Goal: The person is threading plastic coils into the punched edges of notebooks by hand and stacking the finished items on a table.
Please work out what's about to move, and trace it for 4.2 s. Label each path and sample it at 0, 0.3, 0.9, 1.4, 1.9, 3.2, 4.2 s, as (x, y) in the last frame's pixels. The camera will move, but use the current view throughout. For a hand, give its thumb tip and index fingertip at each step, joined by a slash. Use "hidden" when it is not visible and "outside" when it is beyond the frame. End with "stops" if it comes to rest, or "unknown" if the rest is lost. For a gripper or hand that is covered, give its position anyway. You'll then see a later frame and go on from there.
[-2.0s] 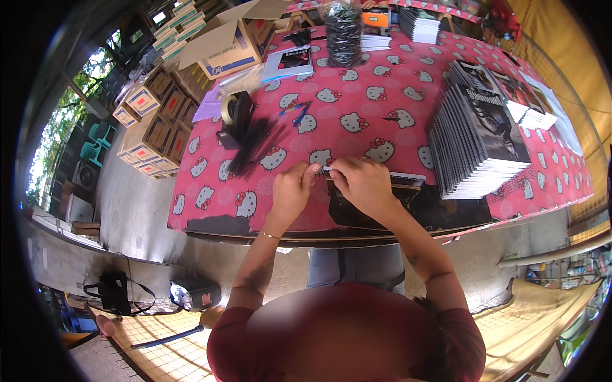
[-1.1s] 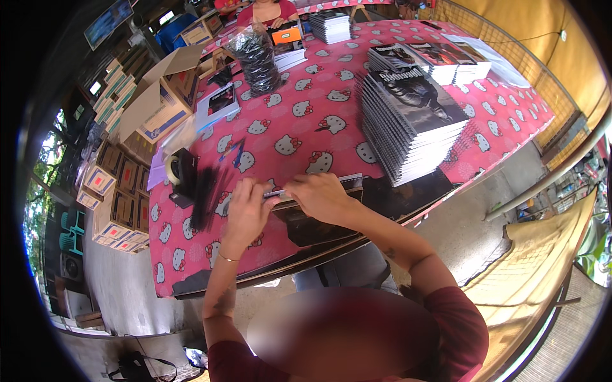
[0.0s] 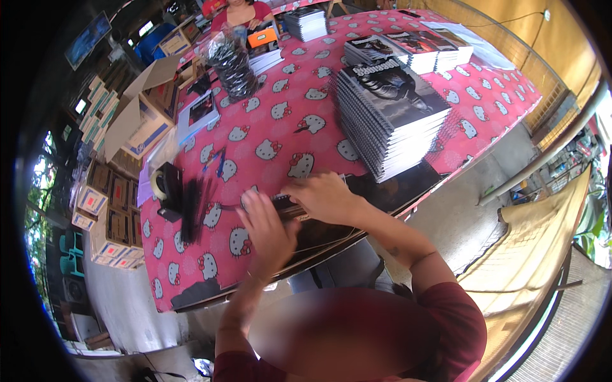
spiral notebook with dark cover: (289, 204) (297, 202) (300, 197) (297, 198) (267, 209) (349, 56) (353, 116)
black plastic binding coil: (273, 200) (284, 196) (297, 192) (294, 195) (264, 201) hidden hidden
black cardboard support pad: (316, 235) (316, 235) (316, 235) (316, 235) (316, 235) (316, 235) (275, 207)
left hand: (292, 209)/(257, 184) (302, 210)/(269, 182) (302, 197)/(274, 165) (307, 196)/(276, 164) (324, 214)/(300, 178) (297, 91)/(309, 68) (273, 193)/(260, 182)
right hand: (298, 209)/(292, 194) (297, 203)/(284, 184) (314, 197)/(314, 187) (310, 201)/(303, 192) (308, 203)/(298, 190) (445, 112)/(456, 95) (431, 120)/(422, 126)

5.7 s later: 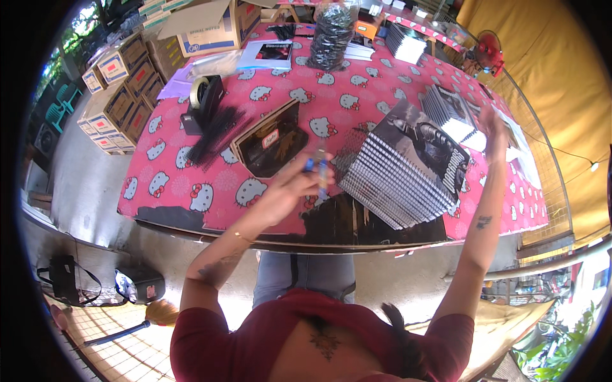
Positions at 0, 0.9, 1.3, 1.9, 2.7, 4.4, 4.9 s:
blue-handled cutters: (318, 172) (363, 169) (359, 179) (358, 185) (357, 186) (349, 197) (349, 200)
left hand: (311, 162)/(324, 152) (363, 148)/(369, 160) (359, 157)/(366, 168) (358, 165)/(364, 174) (358, 162)/(363, 172) (350, 180)/(354, 188) (349, 180)/(353, 188)
right hand: (488, 107)/(477, 102) (353, 122)/(356, 117) (351, 125)/(352, 117) (342, 114)/(344, 110) (346, 138)/(356, 129) (336, 151)/(348, 147) (340, 150)/(346, 152)

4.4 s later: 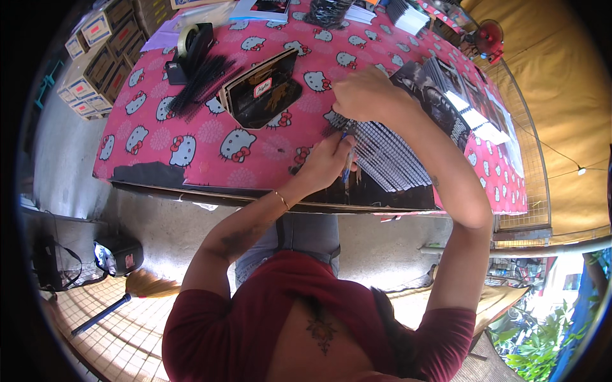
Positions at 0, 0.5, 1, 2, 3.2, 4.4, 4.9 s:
blue-handled cutters: (347, 155) (347, 158) (344, 158) (340, 161) (337, 161) (336, 170) (334, 171)
left hand: (351, 137)/(353, 146) (350, 137)/(352, 146) (348, 139)/(349, 148) (344, 141)/(344, 149) (343, 149)/(342, 158) (334, 149)/(337, 161) (332, 148)/(336, 161)
right hand: (340, 105)/(353, 103) (344, 105)/(349, 108) (342, 108)/(343, 109) (333, 110)/(332, 110) (335, 119)/(335, 119) (326, 127)/(325, 123) (323, 125)/(322, 123)

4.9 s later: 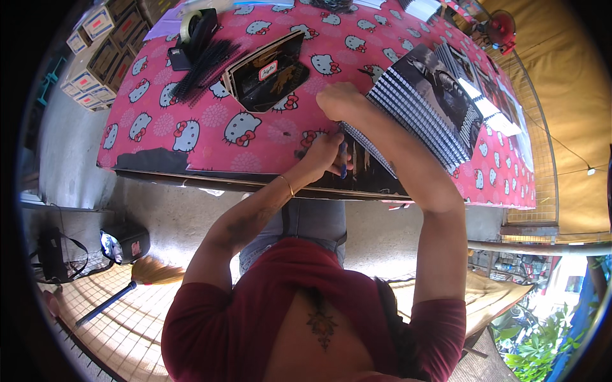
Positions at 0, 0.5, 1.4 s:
blue-handled cutters: (342, 156) (343, 154) (311, 145)
left hand: (340, 132)/(344, 146) (340, 130)/(344, 145) (310, 121)/(315, 133)
right hand: (331, 109)/(330, 107) (329, 111)/(327, 110) (286, 64)/(285, 56)

